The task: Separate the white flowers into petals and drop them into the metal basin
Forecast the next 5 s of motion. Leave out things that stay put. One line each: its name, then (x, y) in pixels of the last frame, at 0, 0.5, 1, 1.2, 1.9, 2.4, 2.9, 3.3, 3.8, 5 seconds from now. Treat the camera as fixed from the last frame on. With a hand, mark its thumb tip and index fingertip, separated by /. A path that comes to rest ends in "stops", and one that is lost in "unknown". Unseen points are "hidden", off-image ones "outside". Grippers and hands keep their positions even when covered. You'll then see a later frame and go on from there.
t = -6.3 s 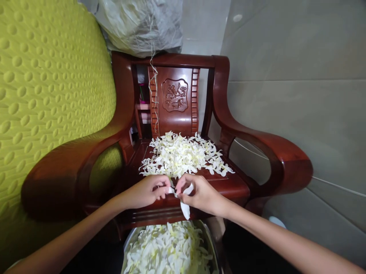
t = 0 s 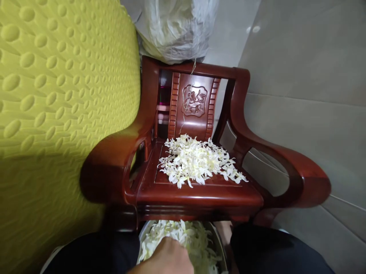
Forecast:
white flower: hidden hidden (199, 209) (208, 213) (222, 205) (220, 193) (216, 189) (217, 193) (219, 190) (224, 188)
left hand: (179, 270)/outside outside (185, 211)/(189, 218) (198, 208)/(198, 218) (208, 199)/(206, 208) (210, 192)/(205, 200) (219, 198)/(214, 207) (209, 202)/(204, 211) (208, 205)/(203, 212) (216, 199)/(217, 204)

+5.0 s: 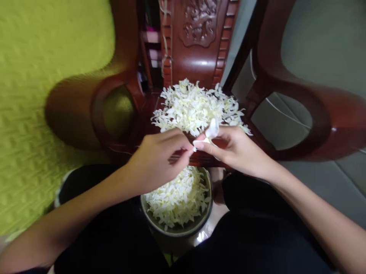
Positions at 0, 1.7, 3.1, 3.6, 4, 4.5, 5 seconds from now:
white flower: (206, 138) hidden hidden (212, 141) (211, 150) (203, 154) (186, 148)

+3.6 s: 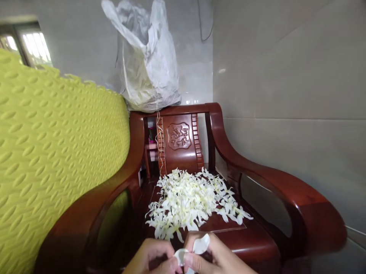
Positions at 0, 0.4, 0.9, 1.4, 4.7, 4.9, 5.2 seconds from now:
white flower: (192, 251) (192, 266) (191, 272) (173, 266) hidden (176, 224) (185, 243)
right hand: (186, 255)/(187, 263) (182, 267)/outside outside (174, 266)/outside (232, 212)/(217, 199) (204, 224)/(196, 211) (187, 248)/(181, 237)

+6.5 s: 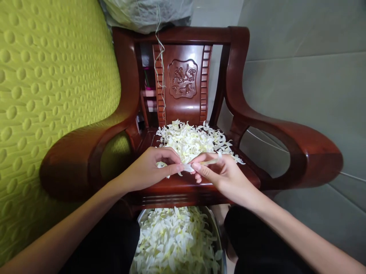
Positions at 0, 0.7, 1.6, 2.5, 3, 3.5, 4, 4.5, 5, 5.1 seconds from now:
white flower: (190, 167) (191, 164) (201, 173) (195, 169) (195, 186) (191, 178) (195, 198) (202, 181) (193, 184) (188, 182)
left hand: (184, 167)/(183, 171) (184, 166)/(184, 171) (193, 170)/(188, 177) (192, 171)/(193, 163) (199, 180)/(196, 193) (194, 177)/(193, 187) (202, 192)/(198, 205) (206, 178)/(204, 186) (190, 183)/(193, 176) (185, 186)/(188, 176)
right hand: (192, 166)/(191, 169) (194, 163)/(195, 169) (204, 173)/(202, 183) (206, 172)/(199, 162) (208, 178)/(198, 166) (208, 177)/(204, 163) (208, 197)/(204, 185) (208, 201)/(207, 208) (210, 196)/(212, 202) (209, 194)/(209, 197)

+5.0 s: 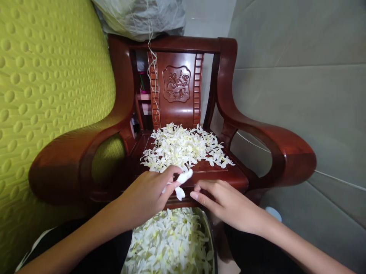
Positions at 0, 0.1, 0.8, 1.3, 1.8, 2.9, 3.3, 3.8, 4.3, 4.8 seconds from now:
white flower: (180, 183) (176, 181) (161, 173) hidden hidden hidden hidden hidden hidden hidden
white flower: hidden hidden (183, 168) (183, 168) (187, 175) (190, 180) (190, 179) (186, 184) (185, 179) (176, 193)
left hand: (177, 182)/(181, 176) (173, 185)/(177, 176) (158, 188)/(161, 178) (162, 180)/(170, 174) (175, 179)/(175, 173) (179, 182)/(179, 191) (180, 182)/(179, 192) (179, 183)/(172, 196) (171, 184)/(166, 195) (175, 176)/(165, 187)
right hand: (195, 193)/(198, 200) (195, 192)/(196, 195) (200, 219)/(195, 210) (189, 184)/(191, 163) (187, 174)/(190, 180) (182, 179)/(182, 182) (181, 179)/(182, 183) (177, 184)/(178, 189) (174, 178)/(177, 183) (168, 191)/(168, 195)

